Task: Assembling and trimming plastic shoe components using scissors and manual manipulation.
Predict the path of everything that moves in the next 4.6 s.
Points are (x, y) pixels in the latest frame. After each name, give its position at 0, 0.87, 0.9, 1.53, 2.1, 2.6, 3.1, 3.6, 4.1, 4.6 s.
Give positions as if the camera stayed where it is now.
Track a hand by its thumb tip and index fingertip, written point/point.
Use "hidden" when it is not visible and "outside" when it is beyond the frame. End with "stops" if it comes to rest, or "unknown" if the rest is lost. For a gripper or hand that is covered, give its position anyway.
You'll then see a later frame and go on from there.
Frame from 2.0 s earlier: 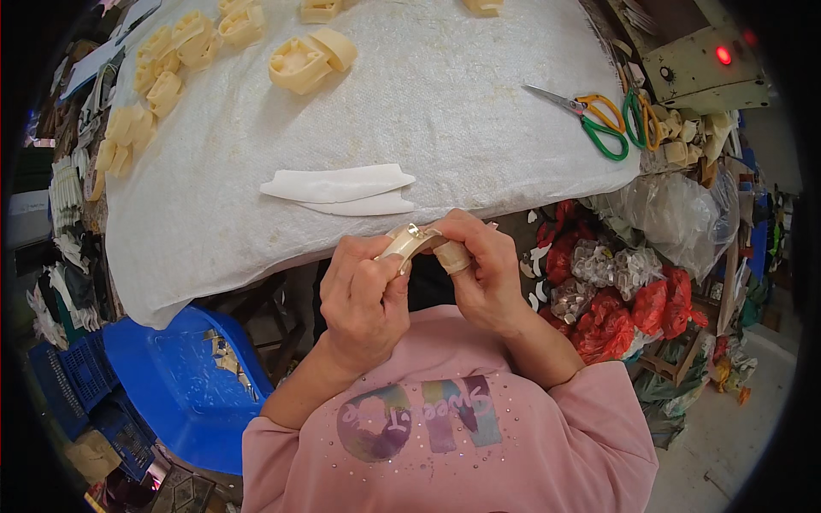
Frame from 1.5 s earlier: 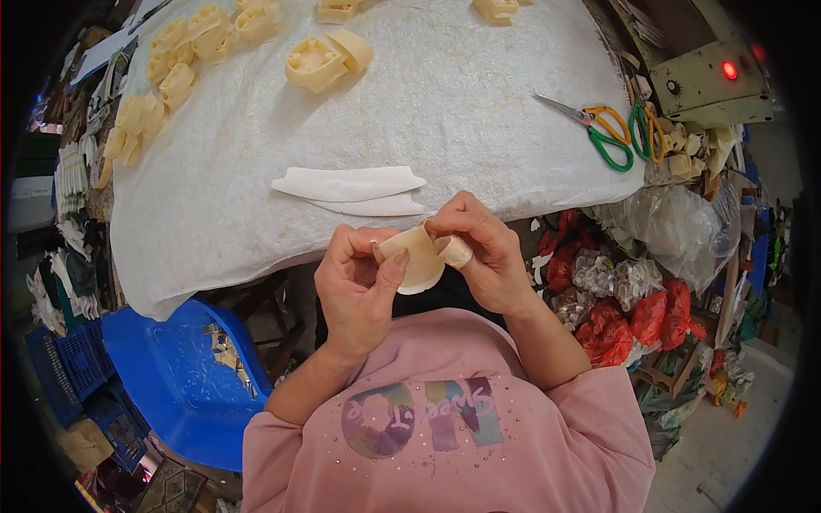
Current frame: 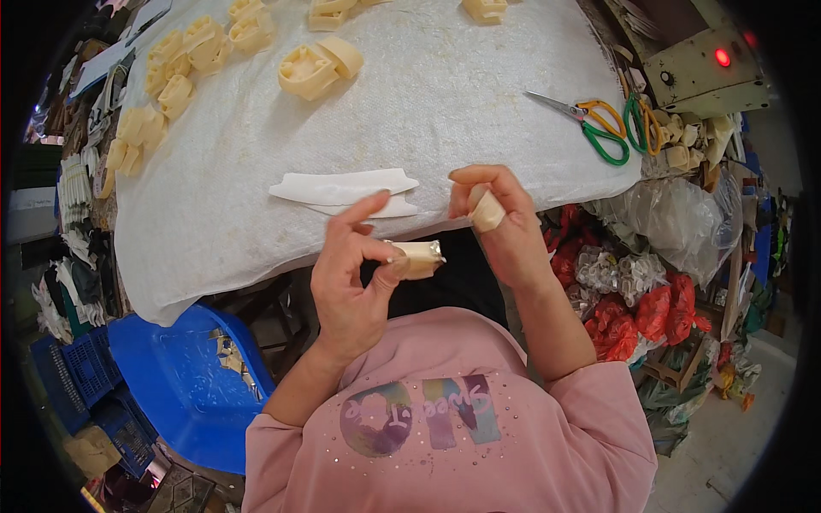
cream plastic heel with gold wrap: (414, 259) (394, 258) (393, 257) (399, 267) (411, 268) (386, 246) (406, 249) (407, 253) (400, 244) (395, 243)
left hand: (403, 254)/(389, 248) (381, 242)/(387, 198) (380, 241)/(386, 198) (351, 231)/(399, 187) (392, 228)/(391, 187) (340, 214)/(374, 195) (367, 216)/(392, 199) (380, 221)/(380, 205) (357, 223)/(380, 198) (354, 219)/(383, 198)
right hand: (468, 201)/(454, 179) (394, 292)/(413, 198) (394, 291)/(411, 197) (417, 207)/(391, 209) (408, 237)/(386, 216) (418, 242)/(387, 201) (419, 205)/(390, 188) (410, 238)/(382, 212) (418, 248)/(389, 205) (396, 267)/(386, 207)

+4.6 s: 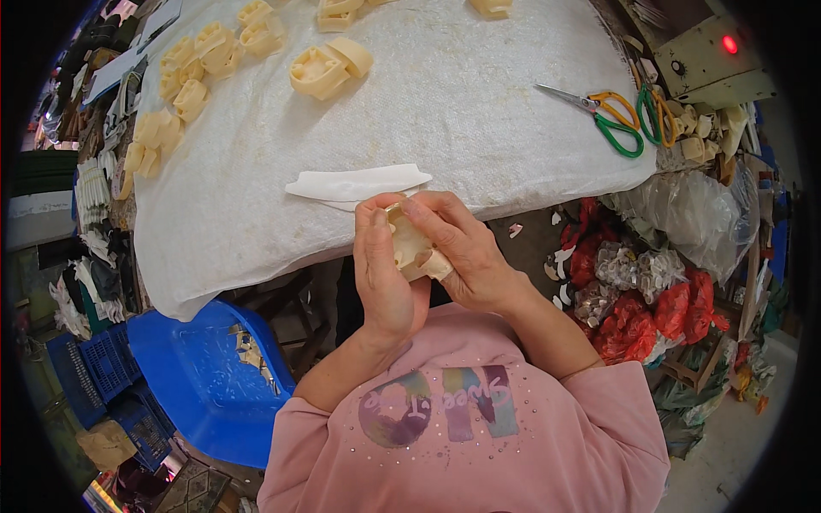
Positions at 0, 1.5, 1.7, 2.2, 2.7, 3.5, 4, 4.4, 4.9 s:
cream plastic heel with gold wrap: (409, 241) (408, 236) (405, 232) (425, 226) (435, 251) (424, 229) (418, 227) (426, 225) (432, 215)
left hand: (369, 218)/(398, 196) (360, 212)/(396, 190) (342, 212)/(395, 183) (456, 273)/(386, 179) (439, 264)/(431, 208) (433, 241)/(405, 197) (425, 240)/(412, 202) (429, 237)/(415, 202) (446, 239)/(412, 173)
right hand: (411, 265)/(399, 205) (437, 220)/(404, 194) (452, 198)/(398, 192) (420, 249)/(415, 195) (443, 218)/(441, 220) (464, 194)/(423, 185) (439, 220)/(419, 186) (454, 211)/(425, 173) (449, 225)/(440, 172)

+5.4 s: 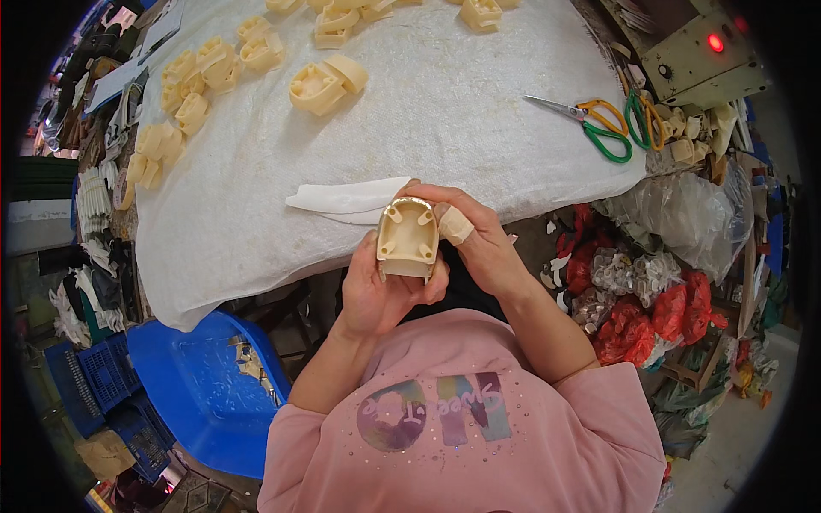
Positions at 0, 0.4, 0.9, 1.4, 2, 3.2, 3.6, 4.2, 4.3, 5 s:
cream plastic heel with gold wrap: (408, 237) (411, 237) (411, 238) (409, 233) (404, 230) (413, 234) (411, 234) (452, 203) (466, 192) (456, 187)
scissors with green and yellow handles: (580, 114) (580, 114) (580, 114) (580, 114) (580, 114) (580, 114) (580, 114) (581, 116) (577, 122) (645, 170)
left hand: (365, 226)/(438, 216) (380, 226)/(425, 209) (386, 222)/(419, 196) (374, 220)/(417, 193) (360, 212)/(417, 194) (385, 244)/(410, 188) (402, 243)/(413, 198) (474, 235)/(434, 175) (472, 219)/(453, 167) (443, 215)/(451, 191)
right hand: (438, 208)/(409, 192) (435, 226)/(413, 195) (433, 225)/(408, 202) (428, 222)/(407, 192) (448, 200)/(407, 185) (435, 274)/(433, 256) (434, 271)/(423, 259) (577, 133)/(595, 104) (573, 136)/(586, 106) (637, 182)/(623, 131)

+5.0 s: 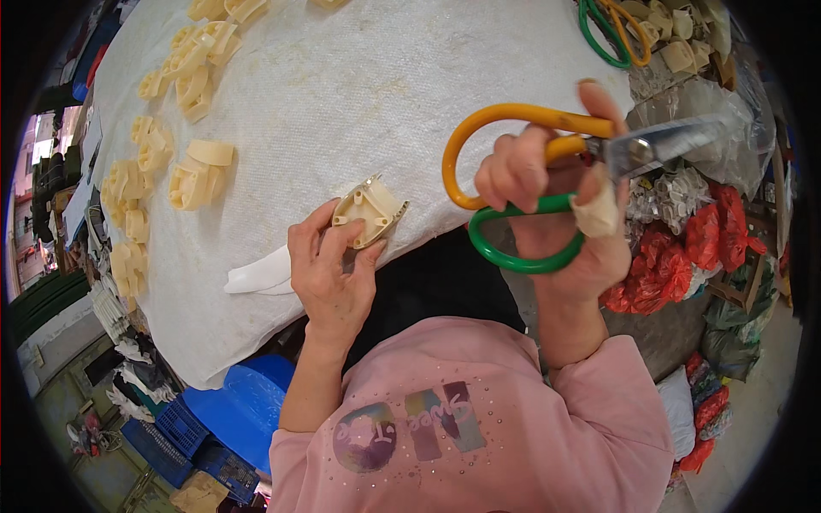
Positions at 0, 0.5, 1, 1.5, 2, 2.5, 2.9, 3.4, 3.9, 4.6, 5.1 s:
cream plastic heel with gold wrap: (368, 213) (366, 216) (359, 218) (362, 214) (357, 226) (263, 308) (258, 396) hidden hidden hidden hidden
scissors with green and yellow handles: (603, 154) (478, 176) (407, 95) (430, 113) (507, 108) (477, 65) (453, 71) stops
cream plastic heel: (212, 154) (212, 154) (212, 154) (212, 154) (212, 154) (212, 154) (212, 154) (212, 154) (212, 154) (246, 115) (341, 148)
curved white wrapping strip: (266, 272) (266, 272) (266, 272) (266, 272) (266, 272) (266, 272) (266, 272) (251, 268) (220, 260) (161, 238) (221, 273)
curved white wrapping strip: (278, 290) (278, 290) (278, 290) (278, 290) (278, 290) (278, 290) (278, 290) (262, 279) stops
left hand: (367, 247)/(358, 226) (364, 247)/(356, 228) (368, 246)/(356, 228) (368, 242)/(356, 224) (367, 265)/(342, 241) (289, 325)/(260, 321) (266, 390)/(256, 396) (245, 361)/(226, 360) (300, 295)/(268, 267) (155, 250)/(160, 200) (222, 280)/(227, 235)
right hand: (594, 173)/(559, 71) (443, 207)/(422, 144) (372, 123)/(347, 83) (406, 138)/(378, 88) (485, 124)/(463, 61) (479, 81)/(480, 34) (351, 187)/(323, 164) (304, 258)/(289, 252) (290, 240)/(251, 237) (255, 129)/(231, 106) (376, 150)/(325, 126)

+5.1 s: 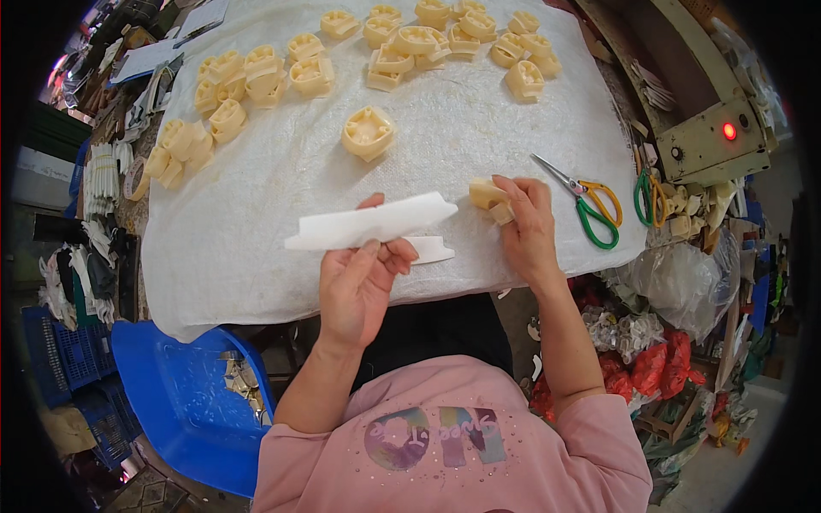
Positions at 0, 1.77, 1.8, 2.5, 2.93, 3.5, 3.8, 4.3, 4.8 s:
cream plastic heel: (490, 196) (445, 301) (439, 301) (443, 286) (438, 296) (435, 312) (441, 301) (439, 309) (442, 316)
curved white wrapping strip: (372, 223) (407, 291) (402, 293) (435, 279) (429, 300) (426, 317) (433, 301) (434, 303) (440, 308)
left hand: (360, 231)/(377, 198) (375, 302)/(389, 270) (371, 304)/(384, 276) (423, 307)/(419, 276) (414, 298)/(446, 273) (433, 309)/(455, 295) (412, 307)/(401, 272) (420, 317)/(417, 307) (424, 317)/(426, 315)
right hand: (509, 211)/(500, 177) (463, 309)/(470, 298) (463, 313)/(466, 300) (463, 312)/(451, 298) (464, 313)/(449, 296) (460, 327)/(445, 318) (466, 315)/(451, 298) (463, 320)/(449, 303) (470, 325)/(451, 306)

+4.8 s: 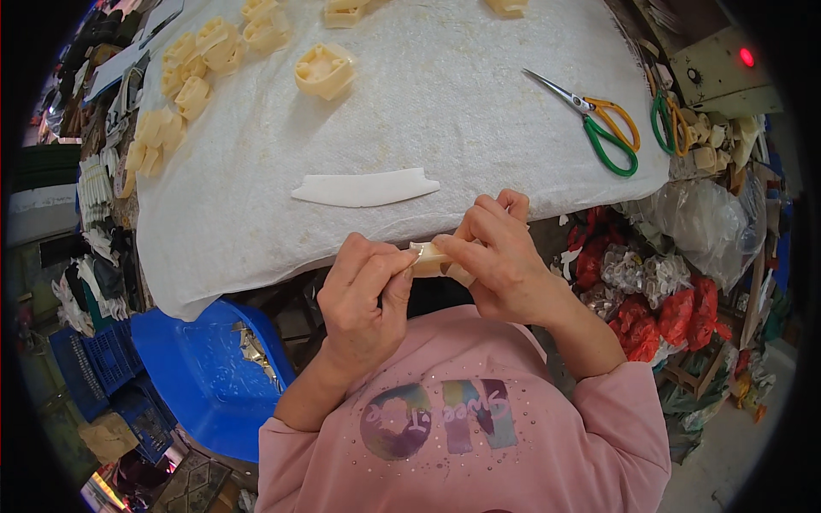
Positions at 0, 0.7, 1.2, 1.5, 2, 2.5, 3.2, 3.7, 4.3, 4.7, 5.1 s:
cream plastic heel: (430, 259) (443, 271) (443, 257) (430, 245) (422, 243) (452, 258) (467, 276) (457, 251) (458, 251) (456, 250) (464, 250)
curved white wrapping strip: (418, 249) (430, 258) (429, 243) (417, 230) (456, 215) (459, 236) (477, 247) (459, 235) (472, 231) (473, 236) (461, 218)
left hand: (406, 262)/(407, 258) (433, 260)/(422, 260) (448, 275)/(430, 272) (433, 268)/(425, 257) (418, 268)/(414, 269) (446, 287)/(448, 290) (446, 295)/(451, 298) (445, 266)/(436, 260) (451, 251)/(438, 247) (449, 250)/(436, 245) (453, 290)/(461, 268)
right hand: (468, 268)/(439, 246) (466, 277)/(445, 251) (477, 265)/(444, 255) (454, 263)/(434, 248) (484, 268)/(488, 200) (504, 252)/(480, 242) (493, 294)/(456, 218) (477, 231)/(458, 180) (470, 246)/(469, 238) (496, 240)/(482, 220) (466, 278)/(463, 181)

